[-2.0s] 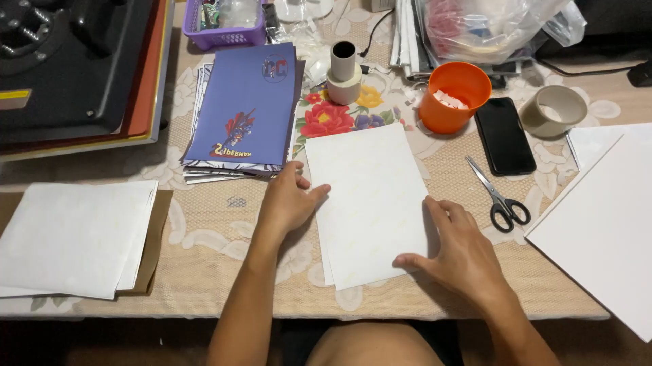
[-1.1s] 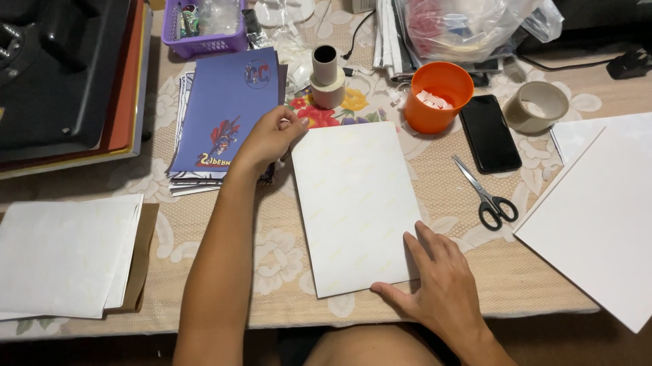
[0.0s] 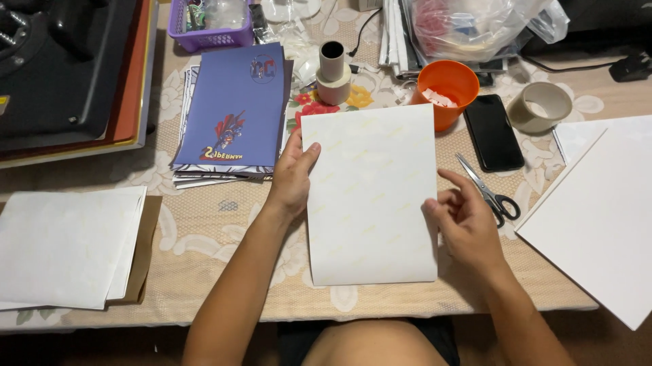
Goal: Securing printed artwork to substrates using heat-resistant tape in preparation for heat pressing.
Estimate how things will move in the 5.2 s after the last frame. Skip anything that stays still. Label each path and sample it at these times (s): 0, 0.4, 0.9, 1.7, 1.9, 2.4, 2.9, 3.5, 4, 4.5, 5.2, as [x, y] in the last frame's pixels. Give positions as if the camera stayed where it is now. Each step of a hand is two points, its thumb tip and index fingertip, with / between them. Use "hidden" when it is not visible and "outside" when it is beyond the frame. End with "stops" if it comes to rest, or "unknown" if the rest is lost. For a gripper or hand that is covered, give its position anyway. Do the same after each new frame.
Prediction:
white transfer sheet with substrate: [371, 195] [363, 205] [366, 209] stops
small clear bag of paper scraps: [300, 51] [300, 51] [300, 51] [300, 51] [300, 51] [300, 51] [300, 51] [300, 51] [300, 51] [302, 52] outside
small white paper scrap: hidden [577, 151] [577, 151] [561, 163] [548, 173] [501, 138] hidden hidden hidden hidden hidden
left hand: [318, 142]/[319, 124] [313, 147]/[306, 130] [312, 142]/[310, 131] [313, 144]/[314, 135] [313, 144]/[314, 135] [314, 144]/[316, 134] [313, 146]/[315, 137] [325, 147]/[315, 134] [287, 39]/[273, 29] [286, 30]/outside outside
right hand: [431, 203]/[441, 171] [407, 148]/[414, 124] [420, 158]/[425, 138] [572, 158]/[562, 149] [557, 175]/[541, 165] [514, 136]/[505, 135] [390, 63]/[379, 72] [377, 82]/[376, 65] [367, 95]/[353, 75] [395, 96]/[368, 89] [379, 106]/[358, 87]

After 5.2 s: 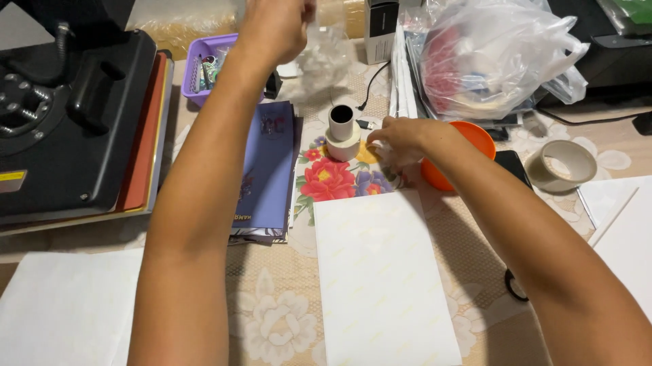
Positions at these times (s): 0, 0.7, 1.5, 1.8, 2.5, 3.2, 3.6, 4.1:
small clear bag of paper scraps: [325, 61] [322, 97] [319, 92] [317, 92] [317, 81] [325, 69] [318, 99] [310, 82]
left hand: [292, 22]/[305, 24] [316, 73]/[319, 83] [293, 53]/[316, 41] [295, 50]/[313, 20] [279, 42]/[293, 22] [300, 54]/[308, 31] [294, 74]/[303, 51] [279, 56]/[286, 46]
right hand: [389, 164]/[366, 143] [397, 116]/[388, 120] [343, 53]/[328, 37] [325, 45]/[327, 26] [389, 148]/[387, 141] [386, 72]/[370, 67] [318, 66]/[308, 64] unknown

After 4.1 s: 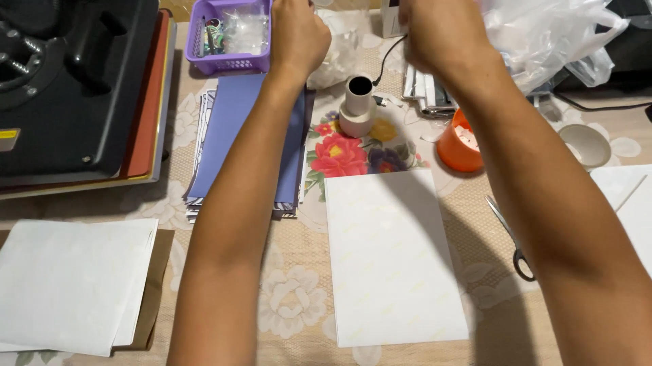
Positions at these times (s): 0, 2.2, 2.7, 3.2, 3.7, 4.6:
small clear bag of paper scraps: [334, 51] [366, 10] [348, 54] stops
left hand: [303, 20]/[311, 9] [331, 29]/[361, 4] [338, 68]/[343, 44] [321, 183]/[322, 170] [329, 190]/[332, 180] [412, 226]/[414, 224]

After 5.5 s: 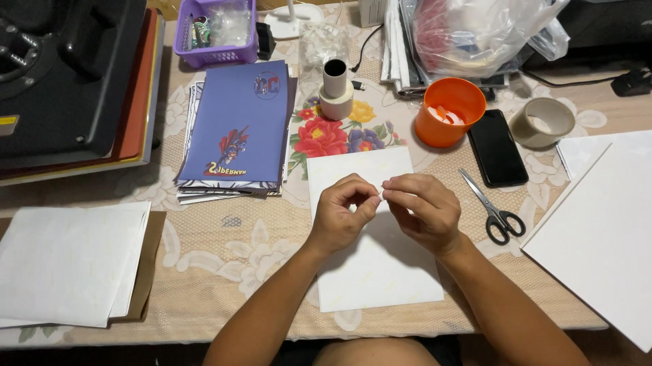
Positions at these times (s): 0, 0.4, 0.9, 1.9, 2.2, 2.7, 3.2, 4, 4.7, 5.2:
small strip of white tape: [382, 193] [375, 196] [384, 177] [395, 170] [396, 169] [430, 145] [428, 148] [456, 167] [441, 149] [447, 151]
left hand: [378, 196]/[378, 198] [374, 196]/[373, 198] [366, 195]/[366, 197] [316, 72]/[318, 70] [296, 75]/[298, 66] [329, 195]/[316, 157] [323, 189]/[314, 153] [324, 160]/[313, 142] [318, 159]/[309, 137] [321, 162]/[313, 142]
right hand: [387, 190]/[381, 195] [376, 200]/[372, 192] [400, 169]/[392, 168] [401, 164]/[394, 167] [403, 161]/[397, 167] [436, 140]/[418, 154] [434, 143]/[415, 154] [454, 149]/[420, 142] [446, 144]/[414, 150] [453, 143]/[415, 151]

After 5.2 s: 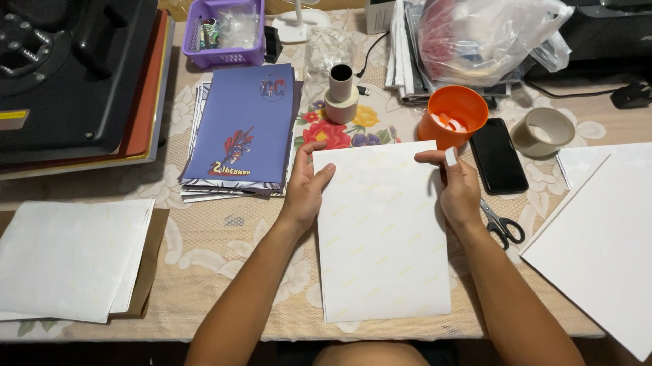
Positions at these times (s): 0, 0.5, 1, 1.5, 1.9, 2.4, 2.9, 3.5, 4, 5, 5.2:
small strip of white tape: [451, 157] [451, 157] [450, 157] [455, 160] [441, 137] [367, 146] [358, 146] [359, 148] [356, 150] [349, 155] [352, 158]
left hand: [327, 163]/[319, 144] [329, 162]/[322, 146] [327, 152]/[329, 146] [337, 155]/[342, 149] [339, 154]/[344, 150] [340, 156]/[343, 155] [340, 155]/[344, 157] [340, 156]/[346, 157] [340, 155]/[346, 154] [335, 155]/[338, 149] [337, 157]/[340, 150]
right hand: [457, 149]/[419, 155] [458, 150]/[421, 157] [461, 149]/[422, 157] [465, 150]/[425, 159] [449, 128]/[443, 131] [366, 139]/[363, 144] [361, 142]/[358, 146] [363, 142]/[348, 142] [360, 151]/[345, 142] [365, 166]/[350, 133] [369, 163]/[350, 134]

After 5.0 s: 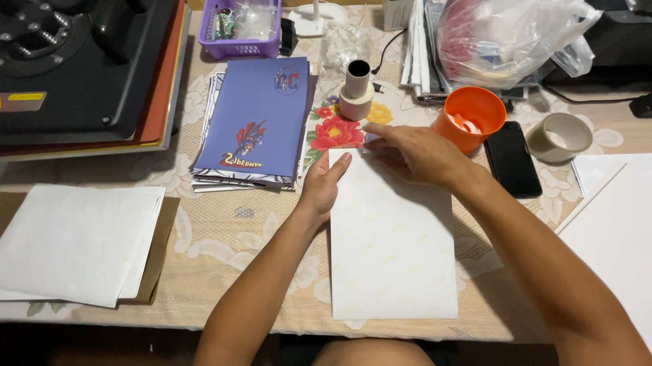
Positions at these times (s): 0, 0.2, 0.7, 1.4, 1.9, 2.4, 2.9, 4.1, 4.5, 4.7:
left hand: [350, 150]/[352, 144] [351, 152]/[354, 146] [352, 152]/[355, 146] [353, 153]/[355, 148] [355, 153]/[358, 146] [348, 149]/[348, 145] [349, 161]/[341, 150] [344, 162]/[335, 149] stops
right hand: [380, 162]/[367, 129] [384, 159]/[366, 129] [365, 147]/[354, 124] [368, 168]/[359, 132] [370, 161]/[357, 143] [422, 160]/[420, 145] [436, 166]/[437, 152] [463, 127]/[459, 120] [469, 127]/[465, 124] [468, 119]/[464, 114]

